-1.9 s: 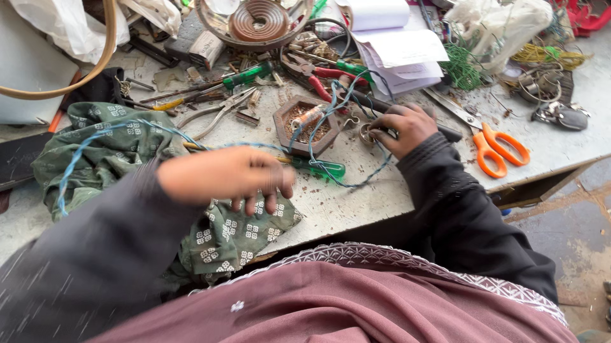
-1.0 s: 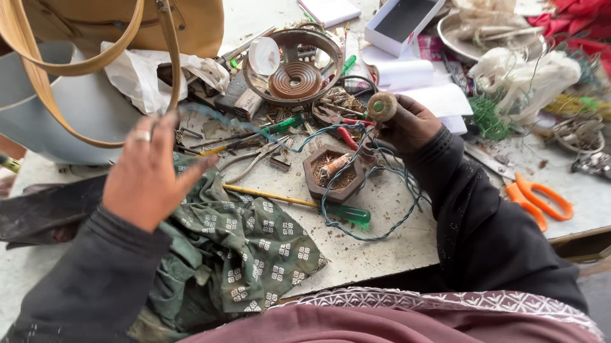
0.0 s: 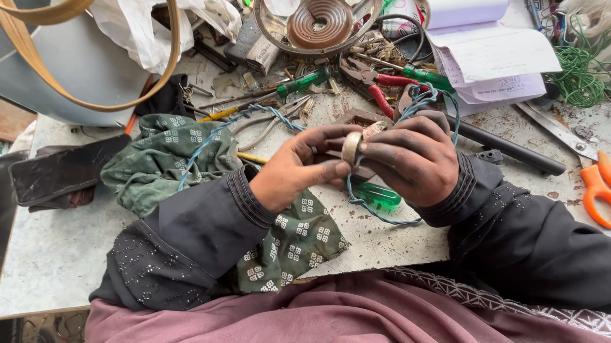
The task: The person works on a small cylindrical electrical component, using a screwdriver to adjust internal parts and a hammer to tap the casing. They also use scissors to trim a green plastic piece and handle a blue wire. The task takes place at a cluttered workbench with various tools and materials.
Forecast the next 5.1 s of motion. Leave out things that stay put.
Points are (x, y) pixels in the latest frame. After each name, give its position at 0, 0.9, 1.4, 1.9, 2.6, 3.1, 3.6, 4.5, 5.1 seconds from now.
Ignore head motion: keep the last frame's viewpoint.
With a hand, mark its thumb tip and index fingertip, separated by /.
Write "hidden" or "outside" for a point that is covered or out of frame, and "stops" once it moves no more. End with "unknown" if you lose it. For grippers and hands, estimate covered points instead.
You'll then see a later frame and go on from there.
round metal cap with green centre: (352, 149) (356, 147) (548, 109) (582, 242) (560, 247) (543, 251) (528, 245) (534, 243) (531, 241)
twisted blue wire: (296, 127) (296, 127) (358, 162) (356, 151) (353, 149) (355, 150) (353, 150) (354, 144) (351, 142)
left hand: (344, 169)/(359, 128) (346, 168)/(345, 134) (351, 171)/(353, 146) (341, 149)/(343, 137) (343, 148)/(347, 138) stops
right hand: (364, 162)/(363, 146) (375, 154)/(370, 136) (534, 131)/(521, 116) (590, 246)/(583, 239) (525, 257)/(546, 245) (569, 256)/(560, 243) (525, 258)/(540, 234) (552, 236)/(548, 235) (543, 234)/(541, 231)

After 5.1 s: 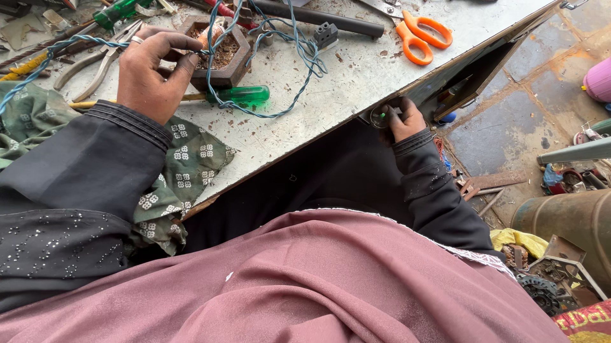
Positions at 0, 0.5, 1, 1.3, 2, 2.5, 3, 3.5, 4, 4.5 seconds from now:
round metal cap with green centre: (381, 116) (360, 152) (318, 197) (326, 187) (303, 179) (176, 80) outside (120, 15) (149, 35) (175, 54)
twisted blue wire: (201, 52) (207, 104) (207, 104) (207, 104) (207, 104) outside outside outside (386, 68) (253, 26)
small green plastic stem: (383, 115) (369, 155) hidden hidden hidden hidden hidden (129, 3) (153, 27) (175, 49)
left hand: (195, 59)/(197, 48) (201, 115)/(207, 85) (303, 215)/(302, 186) (330, 216)/(313, 171) (306, 196)/(291, 159) (202, 112)/(187, 64) (110, 25)/outside (157, 69)/outside (194, 27)/outside unknown
right hand: (386, 107)/(385, 107) (373, 145)/(377, 129) (321, 191)/(325, 172) (330, 180)/(326, 166) (321, 169)/(314, 163) (208, 58)/(166, 22) outside outside outside (344, 89)/(327, 58)

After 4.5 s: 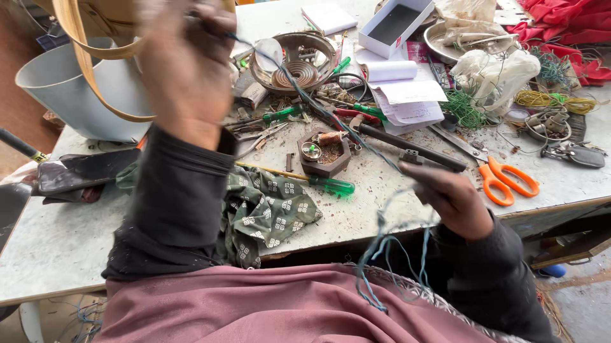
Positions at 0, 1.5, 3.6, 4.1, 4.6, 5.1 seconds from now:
twisted blue wire: (358, 141) (376, 246) hidden hidden hidden hidden
left hand: outside (304, 236)/(317, 225) unknown
right hand: (418, 191)/(407, 167) (495, 283)/(465, 245) (354, 248)/(334, 229) (344, 269)/(324, 261) (316, 254)/(313, 247) (354, 251)/(340, 240)

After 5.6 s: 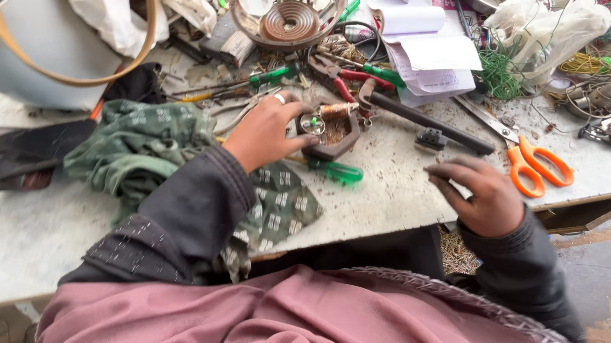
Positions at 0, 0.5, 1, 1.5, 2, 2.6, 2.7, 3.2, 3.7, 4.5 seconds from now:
round metal cap with green centre: (312, 124) (304, 116) (306, 112) (322, 125) (334, 129) (333, 135) (334, 134) (333, 134) (321, 119) (328, 127)
small copper coil: (335, 110) (335, 110) (341, 89) (326, 85) stops
small green plastic stem: (314, 122) (302, 120) (307, 116) (322, 131) (342, 131) (342, 134) (343, 133) hidden hidden (333, 128)
left hand: (314, 141)/(310, 108) (312, 137)/(305, 102) (315, 135)/(311, 97) (317, 133)/(320, 107) (336, 154)/(337, 116) (336, 158)/(340, 121) (336, 153)/(341, 121) (336, 158)/(340, 115) (328, 143)/(326, 106) (329, 149)/(332, 112)
right hand: (431, 182)/(427, 168) (360, 110)/(355, 93) (361, 98)/(356, 77) (370, 110)/(370, 96) (346, 142)/(346, 128) (346, 145)/(348, 134) (347, 143)/(347, 134) (344, 145)/(340, 131) (361, 119)/(356, 104) (352, 134)/(357, 122)

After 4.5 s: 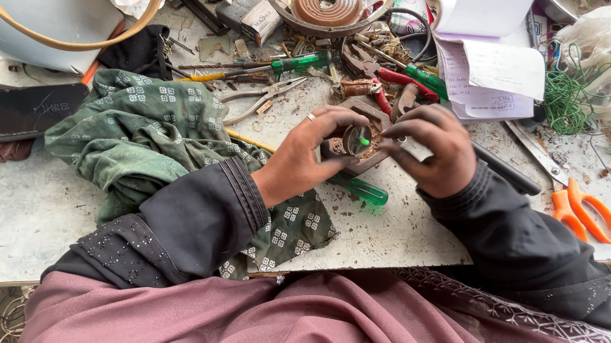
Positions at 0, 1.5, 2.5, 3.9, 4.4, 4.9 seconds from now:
round metal cap with green centre: (357, 140) (336, 119) (292, 284) (528, 340) (533, 330) outside
orange-handled scissors: (561, 183) (560, 186) (535, 270) outside outside outside
small green plastic stem: (364, 142) (345, 119) (292, 267) outside (538, 329) (545, 327)
left hand: (354, 163)/(364, 120) (329, 108)/(356, 97) (260, 288)/(314, 246) (516, 338)/(546, 320) outside/(537, 307) outside/(562, 331)
right hand: (383, 146)/(391, 133) (565, 217)/(585, 204) (522, 289)/(476, 254) outside outside outside

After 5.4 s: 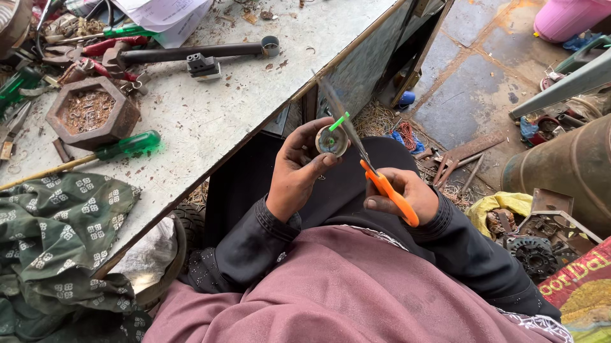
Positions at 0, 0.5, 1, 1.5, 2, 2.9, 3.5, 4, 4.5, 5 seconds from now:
round metal cap with green centre: (331, 141) (321, 131) (308, 133) (280, 123) (280, 123) (282, 122) (278, 121) (259, 113) (270, 115) (251, 117)
orange-handled scissors: (366, 162) (358, 157) (377, 141) (392, 135) (385, 138) (365, 153) (361, 165) (374, 159) (368, 155) (364, 155)
small green plastic stem: (338, 122) (312, 145) (315, 131) (276, 129) (234, 127) (142, 121) stops
left hand: (331, 157)/(328, 122) (295, 126)/(321, 110) (292, 128)/(311, 109) (260, 111)/(276, 93) (107, 64)/(72, 35) (259, 112)/(285, 91) (255, 112)/(282, 93) (280, 128)/(259, 89) (284, 137)/(268, 89) (253, 130)/(245, 88)
right hand: (368, 205)/(368, 193) (361, 192)/(378, 167) (373, 180)/(409, 145) (382, 176)/(411, 150) (380, 179)/(406, 155) (367, 181)/(390, 165) (367, 199)/(375, 183) (374, 197)/(379, 180) (369, 194)/(380, 176) (364, 186)/(377, 171)

